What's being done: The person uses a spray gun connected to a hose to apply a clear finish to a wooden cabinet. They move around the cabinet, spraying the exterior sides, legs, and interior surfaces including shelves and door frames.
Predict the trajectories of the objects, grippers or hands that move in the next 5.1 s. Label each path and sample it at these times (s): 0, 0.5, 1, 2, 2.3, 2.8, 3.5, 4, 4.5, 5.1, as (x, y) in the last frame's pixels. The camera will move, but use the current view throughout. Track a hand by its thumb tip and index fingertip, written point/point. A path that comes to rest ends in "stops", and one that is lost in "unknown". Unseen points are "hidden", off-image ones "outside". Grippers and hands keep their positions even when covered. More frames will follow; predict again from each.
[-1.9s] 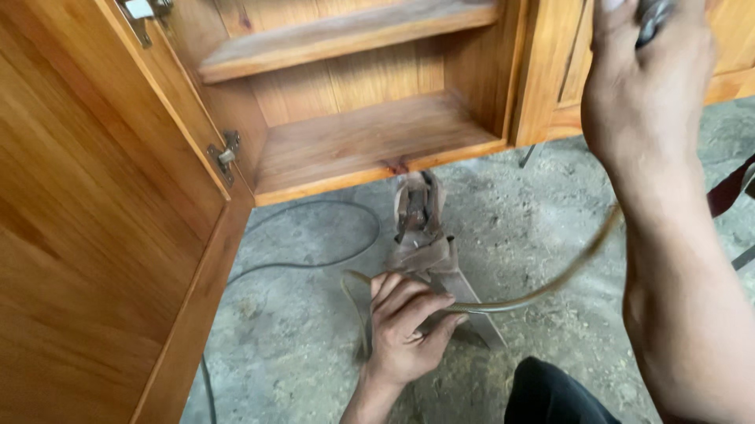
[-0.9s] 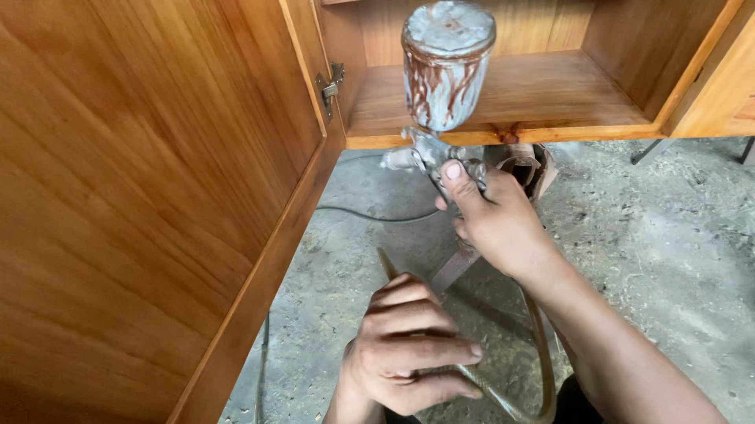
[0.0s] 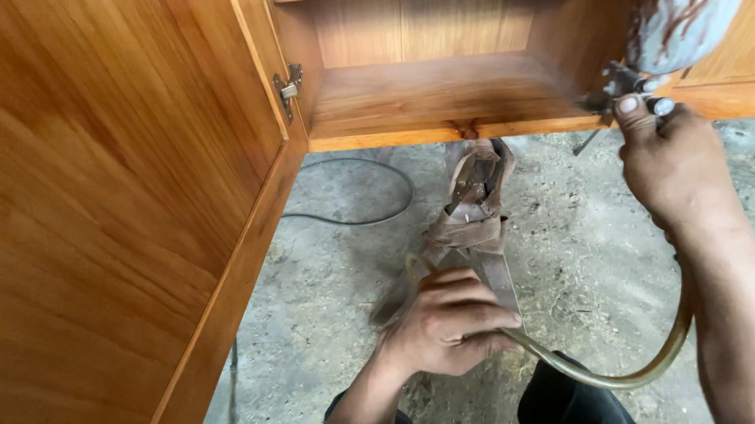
metal spray gun with paint cup: (643, 68) (425, 73) (548, 49) (563, 47) (572, 66) (548, 56) (546, 57) (493, 59) (582, 53) (438, 33)
yellowish air hose: (560, 366) (446, 358) (480, 329) (480, 322) (482, 325) (464, 314) (474, 311) (449, 314) (451, 303) (488, 300)
left hand: (521, 349)/(519, 323) (421, 310)/(406, 297) (449, 284)/(436, 284) (448, 270)/(431, 290) (456, 269)/(440, 286) (430, 258)/(416, 281) (451, 261)/(436, 279) (425, 256)/(410, 280) (436, 253)/(418, 276) (442, 237)/(436, 259)
right hand: (623, 102)/(637, 141) (416, 101)/(428, 141) (531, 71)/(530, 99) (534, 73)/(562, 97) (555, 95)/(561, 124) (528, 75)/(527, 107) (531, 88)/(539, 108) (478, 99)/(476, 116) (545, 100)/(545, 104) (445, 108)/(457, 101)

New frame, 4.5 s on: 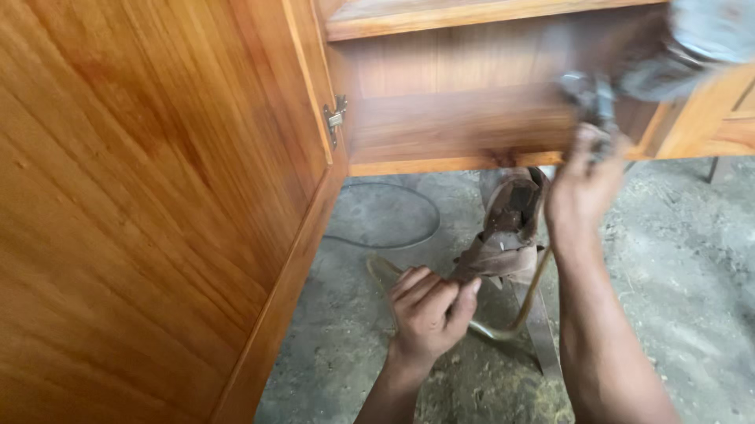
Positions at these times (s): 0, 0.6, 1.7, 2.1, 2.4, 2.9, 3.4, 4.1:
metal spray gun with paint cup: (625, 85) (480, 67) hidden outside outside outside outside outside
yellowish air hose: (491, 333) (534, 331) hidden hidden hidden hidden hidden hidden
left hand: (476, 280)/(455, 303) (484, 263)/(477, 286) unknown
right hand: (587, 130)/(586, 133) (487, 136)/(498, 130) unknown

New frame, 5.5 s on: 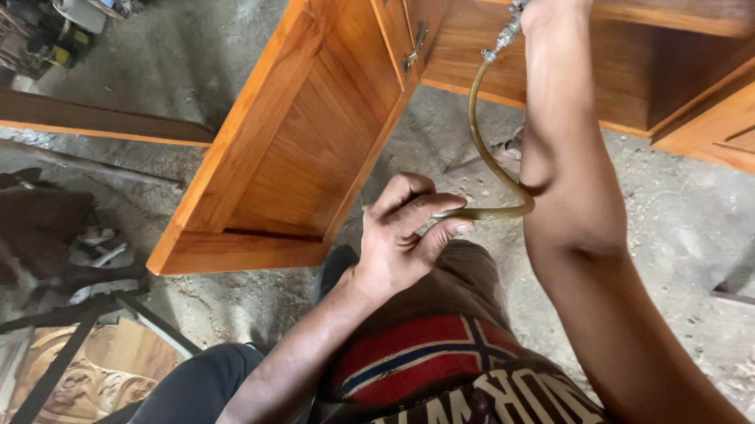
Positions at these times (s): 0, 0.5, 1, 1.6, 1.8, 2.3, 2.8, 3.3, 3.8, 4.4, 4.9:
metal spray gun with paint cup: hidden (513, 3) outside outside outside outside (510, 27) (728, 85) (624, 187) (670, 187) (749, 55)
yellowish air hose: (495, 213) (488, 200) (491, 206) (505, 216) (511, 219) (513, 230) (481, 265) (478, 315) (549, 370) (509, 364) (431, 348)
left hand: (470, 228)/(462, 202) (461, 210)/(451, 188) (467, 212)/(456, 192) (477, 219)/(468, 198) (487, 223)/(475, 202) (487, 233)/(473, 208) (450, 251)/(442, 229) (446, 293)/(448, 270) (582, 303)/(609, 259) (529, 265)/(542, 216) (428, 255)/(431, 240)

